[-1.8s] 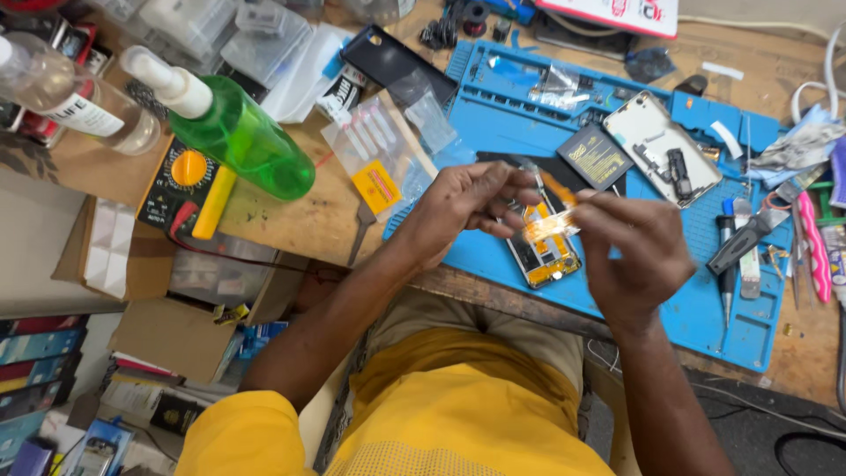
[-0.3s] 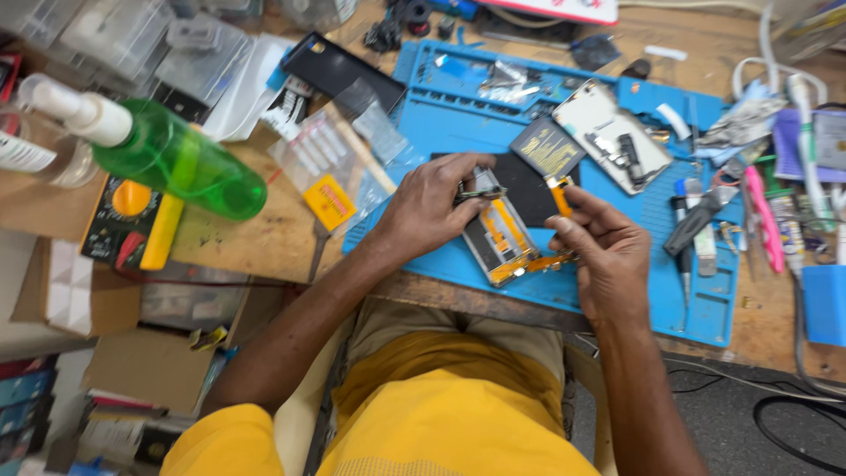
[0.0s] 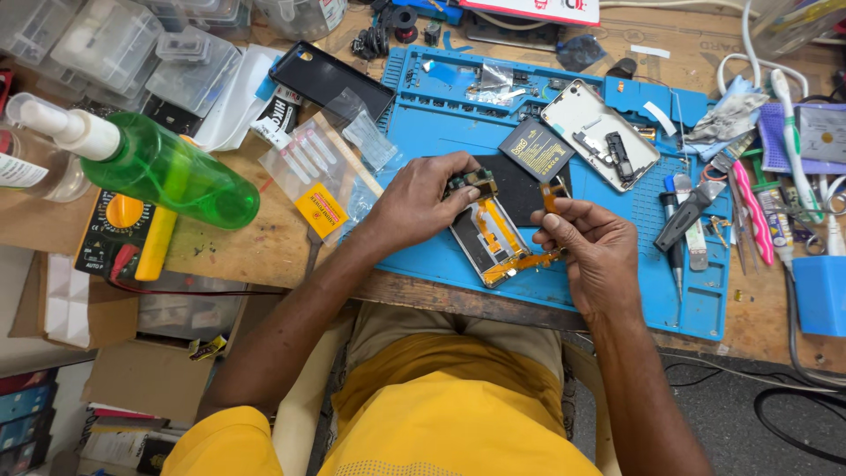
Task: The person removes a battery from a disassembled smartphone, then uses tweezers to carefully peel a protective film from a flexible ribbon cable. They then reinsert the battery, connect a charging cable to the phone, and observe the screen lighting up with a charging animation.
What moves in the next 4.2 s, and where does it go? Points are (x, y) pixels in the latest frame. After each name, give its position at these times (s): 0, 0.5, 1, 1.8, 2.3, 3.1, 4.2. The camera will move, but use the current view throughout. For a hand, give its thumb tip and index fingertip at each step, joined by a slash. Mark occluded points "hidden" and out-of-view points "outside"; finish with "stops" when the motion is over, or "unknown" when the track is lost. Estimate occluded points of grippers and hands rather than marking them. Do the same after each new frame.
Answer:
orange flex cable with red charging board: (539, 251) (528, 254) (515, 259) (506, 264) (508, 242) (508, 184) (505, 181)
small green phone motherboard: (471, 181) (467, 190) (461, 190) (463, 195) (462, 244) (480, 244) (477, 244)
left hand: (473, 193)/(475, 178) (481, 208)/(483, 193) (473, 206)/(478, 190) (475, 207)/(481, 189) (472, 255)/(482, 247) (471, 264)/(475, 255) (470, 268)/(475, 255)
right hand: (550, 219)/(550, 203) (528, 220)/(526, 200) (529, 237)/(523, 225) (500, 216)/(496, 208) (541, 207)/(542, 193) (500, 233)/(499, 217) (491, 238)/(489, 222)

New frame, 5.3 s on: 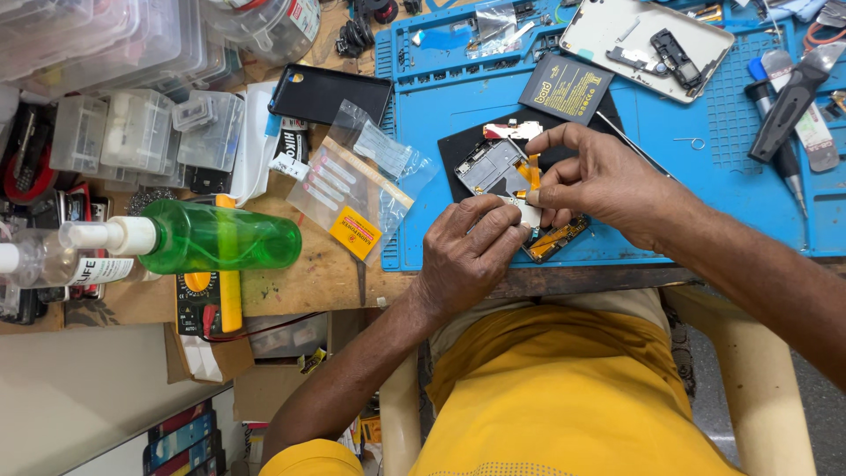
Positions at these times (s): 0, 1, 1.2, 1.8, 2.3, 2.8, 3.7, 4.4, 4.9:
orange flex cable with red charging board: (526, 143) (522, 132) (531, 151) (529, 229) (534, 246) stops
small green phone motherboard: (521, 212) (490, 160) (487, 165) (498, 137) (494, 136) (495, 140) stops
black phone battery with yellow print: (566, 89) (566, 89) (566, 89) (566, 89) (566, 89) (558, 78) (547, 178) (529, 195) (522, 198)
left hand: (518, 235)/(523, 226) (505, 165)/(504, 146) (503, 170)/(502, 151) (506, 138)/(506, 112) (500, 143)/(502, 125) (503, 145)/(507, 128) (514, 148)/(514, 127) (514, 144)/(524, 122) (521, 150)/(517, 129)
right hand: (537, 197)/(531, 155) (572, 146)/(536, 131) (574, 154)/(566, 150) (585, 197)/(574, 171) (730, 53)/(732, 30) (580, 109)/(583, 79) (555, 211)/(550, 154) (531, 225)/(529, 176) (526, 229)/(524, 178)

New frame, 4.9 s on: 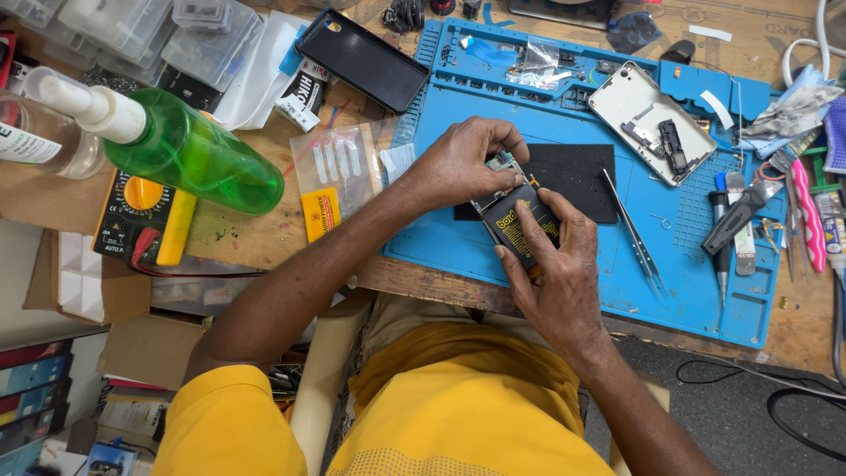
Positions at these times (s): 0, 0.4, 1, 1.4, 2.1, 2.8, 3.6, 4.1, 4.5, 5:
disassembled smartphone: (516, 218) (512, 217) (514, 216) (516, 212) (518, 215) (513, 217) (515, 209) (544, 174) (524, 183) (529, 194)
small green phone motherboard: (502, 167) (501, 164) (510, 161) (511, 160) (511, 165) (492, 173) (469, 179) hidden hidden hidden
left hand: (517, 182)/(518, 162) (513, 183)/(514, 153) (514, 183)/(524, 146) (515, 178)/(522, 149) (518, 182)/(522, 147) (455, 218)/(529, 152) (468, 224)/(480, 166) (504, 155)/(496, 149) (498, 156)/(470, 148) (475, 210)/(539, 140)
right hand: (501, 253)/(515, 207) (500, 254)/(519, 208) (505, 252)/(528, 208) (505, 250)/(530, 207) (504, 251)/(529, 207) (504, 272)/(551, 201) (551, 245)/(545, 211) (560, 201)/(558, 179) (557, 196)/(545, 177) (564, 195)/(565, 172)

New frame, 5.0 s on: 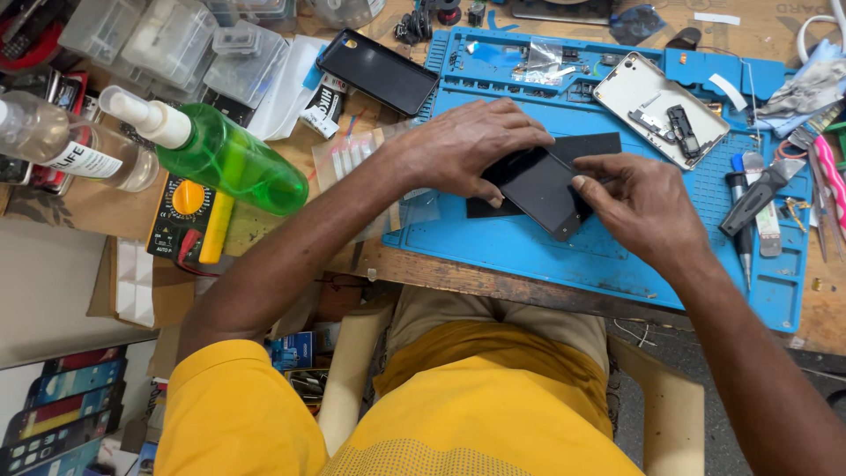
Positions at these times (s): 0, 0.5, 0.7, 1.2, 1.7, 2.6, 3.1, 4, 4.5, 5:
disassembled smartphone: (539, 185) (535, 192) (535, 194) (530, 182) (502, 163) (490, 144) stops
orange flex cable with red charging board: hidden hidden hidden (567, 216) (563, 216) (569, 212) (527, 199) (561, 211) (584, 188) (579, 191)
left hand: (490, 206)/(549, 134) (488, 209)/(547, 148) (487, 225)/(558, 156) (498, 215)/(567, 153) (469, 187)/(535, 139) (544, 241)/(574, 202) (530, 168)/(539, 145) (519, 234)/(531, 207) (530, 224)/(558, 207) (522, 215)/(548, 202)
right hand: (577, 185)/(578, 163) (615, 222)/(615, 207) (587, 241)/(592, 224) (588, 240)/(594, 219) (582, 238)/(589, 215) (665, 282)/(670, 262) (550, 206)/(578, 163) (577, 206)/(571, 185) (609, 251)/(624, 228) (784, 387)/(786, 376)

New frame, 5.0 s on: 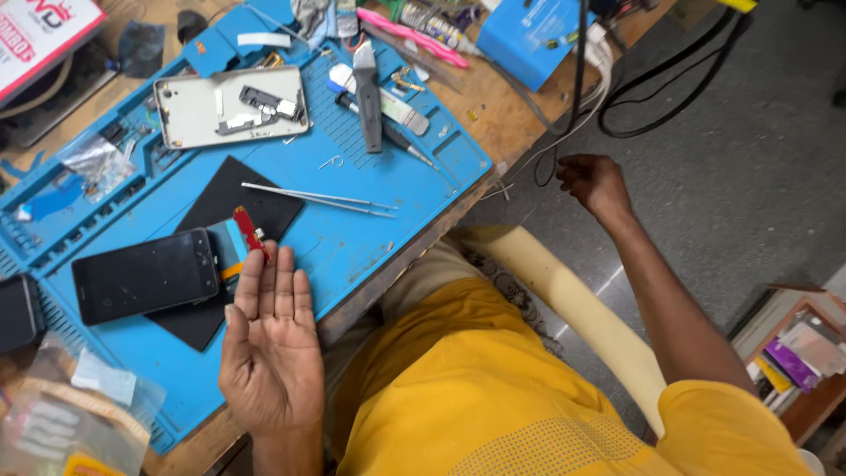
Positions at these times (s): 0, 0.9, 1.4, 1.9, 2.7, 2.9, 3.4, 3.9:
orange flex cable with red charging board: (249, 233) (263, 235) (263, 235) (263, 235) (263, 235) (263, 235) (274, 231) (259, 231)
white charging cable: (582, 122) (633, 294) (552, 224) (477, 314) (480, 275) (447, 289) (413, 293) (386, 288)
left hand: (225, 305)/(254, 253) (504, 243)/(523, 246) (543, 317)/(567, 318) (434, 225)/(458, 238) (377, 306)/(361, 268) (284, 286)/(246, 233) (299, 261)/(268, 193) (301, 268)/(243, 191)
right hand: (555, 162)/(552, 152) (645, 259)/(627, 296) (553, 222)/(525, 206) (500, 325)/(498, 324) (445, 205)/(438, 191) (382, 227)/(365, 205) (318, 219)/(305, 204) (278, 216)/(288, 215)

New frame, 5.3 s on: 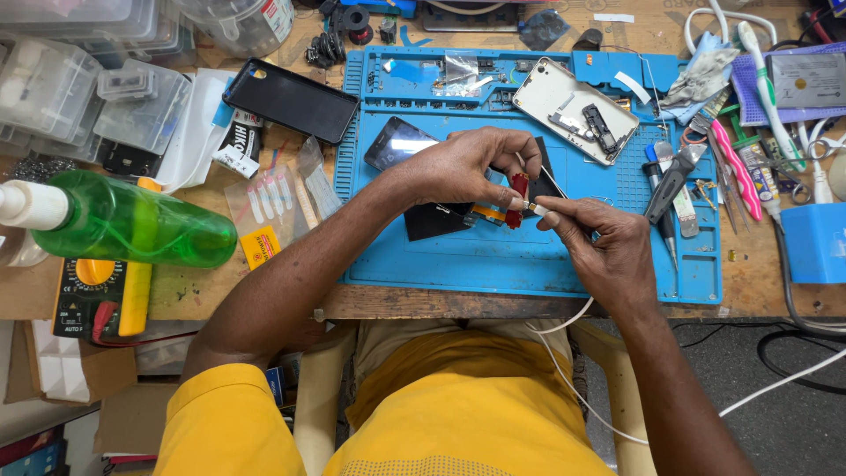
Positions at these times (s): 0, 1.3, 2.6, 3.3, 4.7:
left hand: (520, 213)/(528, 178) (518, 219)/(534, 170) (521, 225)/(538, 184) (525, 226)/(516, 216) (427, 101)/(429, 58)

